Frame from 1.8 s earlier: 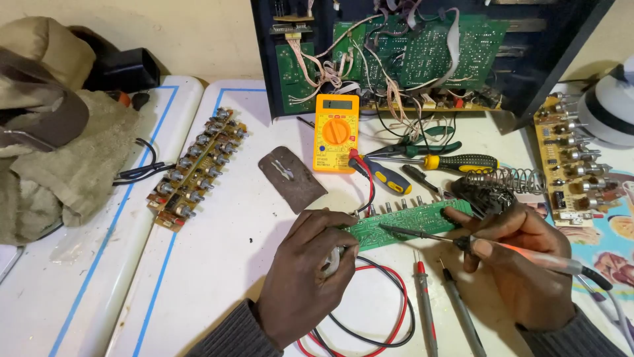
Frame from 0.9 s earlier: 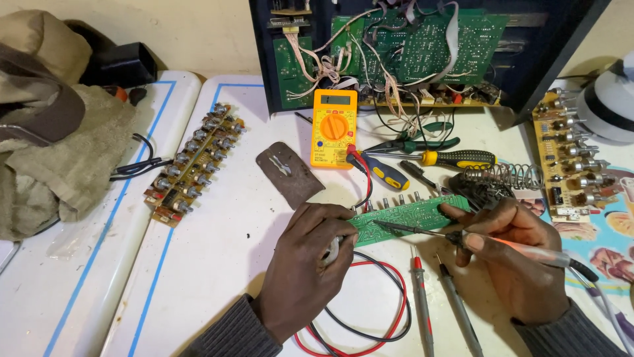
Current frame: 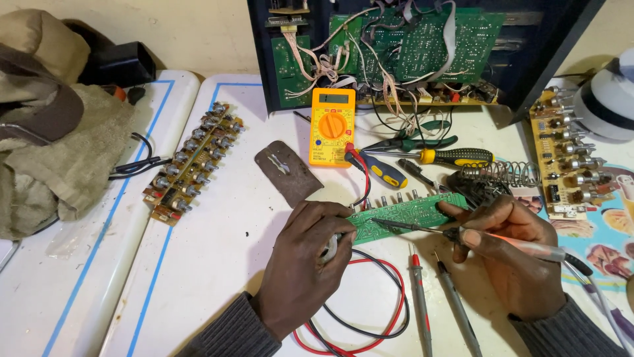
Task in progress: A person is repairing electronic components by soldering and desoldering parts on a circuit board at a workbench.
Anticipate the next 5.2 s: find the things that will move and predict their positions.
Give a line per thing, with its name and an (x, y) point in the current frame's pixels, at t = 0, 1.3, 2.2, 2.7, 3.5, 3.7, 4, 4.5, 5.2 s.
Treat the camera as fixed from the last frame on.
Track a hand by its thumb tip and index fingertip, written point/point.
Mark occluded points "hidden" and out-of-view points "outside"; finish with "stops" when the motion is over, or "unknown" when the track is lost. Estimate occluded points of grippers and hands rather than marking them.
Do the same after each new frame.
soldering iron with translucent handle: (486, 239) (488, 238) (487, 239) (487, 242) (497, 232) (499, 231) (496, 235) (495, 241) (490, 240)
left hand: (351, 234)/(354, 233) (352, 235)/(355, 233) (352, 234)/(355, 233) (347, 226)/(351, 221) (322, 251)/(336, 273) (369, 241)/(374, 262) (367, 299)/(369, 311) (346, 234)/(344, 234) (357, 232)/(361, 229)
right hand: (468, 233)/(481, 239) (467, 229)/(481, 239) (467, 230)/(481, 240) (464, 236)/(479, 240) (482, 226)/(487, 231) (484, 226)/(484, 227) (480, 229)/(484, 233) (473, 234)/(485, 239) (469, 230)/(482, 237)

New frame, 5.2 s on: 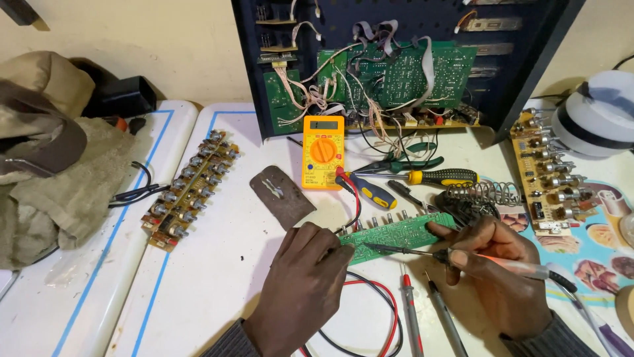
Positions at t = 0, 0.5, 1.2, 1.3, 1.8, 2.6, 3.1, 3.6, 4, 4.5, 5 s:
soldering iron with translucent handle: (474, 260) (473, 260) (492, 251) (513, 247) (505, 263) (479, 287) (511, 234) (507, 257) (495, 259) stops
small white spool of solder wire: hidden hidden hidden hidden (336, 297) (338, 296) (340, 295) (334, 285) stops
left hand: (347, 255)/(350, 251) (349, 255)/(352, 251) (344, 244)/(348, 240) (341, 244)/(345, 236) (365, 264)/(365, 261) (412, 314)/(407, 297) (370, 267)/(372, 266) (364, 265)/(368, 260) (360, 264)/(366, 262) stops
right hand: (454, 250)/(467, 258) (452, 249)/(467, 256) (477, 242)/(485, 249) (496, 241)/(509, 239) (474, 254)/(485, 252) (439, 297)/(433, 280) (501, 244)/(495, 218) (489, 252)/(491, 249) (481, 252)/(483, 255) (472, 263)/(474, 251) (475, 262)/(474, 253)

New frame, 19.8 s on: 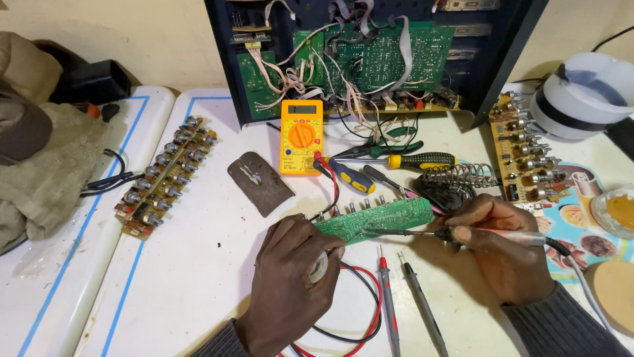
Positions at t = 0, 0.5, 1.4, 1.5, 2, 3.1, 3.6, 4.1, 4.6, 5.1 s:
soldering iron with translucent handle: (473, 235) (469, 238) (468, 239) (468, 239) (471, 238) (475, 238) outside (571, 201) (558, 201) (558, 201)
small white spool of solder wire: (318, 268) (318, 270) (319, 270) (320, 270) (319, 272) (314, 270) (232, 211) (217, 224) stops
long narrow green circuit board: (367, 222) (367, 222) (367, 222) (367, 222) (367, 222) (367, 222) (367, 222) (367, 222) (356, 227) (339, 233)
red and black multimeter probes: (405, 300) (405, 300) (405, 300) (405, 300) (405, 300) (405, 300) (405, 300) (405, 300) (405, 300) (405, 247)
left hand: (338, 247)/(343, 245) (338, 247)/(343, 248) (338, 247)/(344, 247) (338, 248)/(344, 248) (341, 250)/(345, 248) (339, 246)/(344, 247) (253, 200)/(252, 187) (309, 236)/(299, 203) (315, 255)/(314, 217) (306, 262)/(303, 218)
right hand: (457, 232)/(458, 227) (452, 236)/(453, 228) (450, 235)/(453, 230) (450, 236)/(453, 230) (454, 235)/(456, 231) (456, 236)/(460, 232) outside (547, 185)/(554, 189) (428, 278)/(434, 275) (410, 246)/(408, 244)

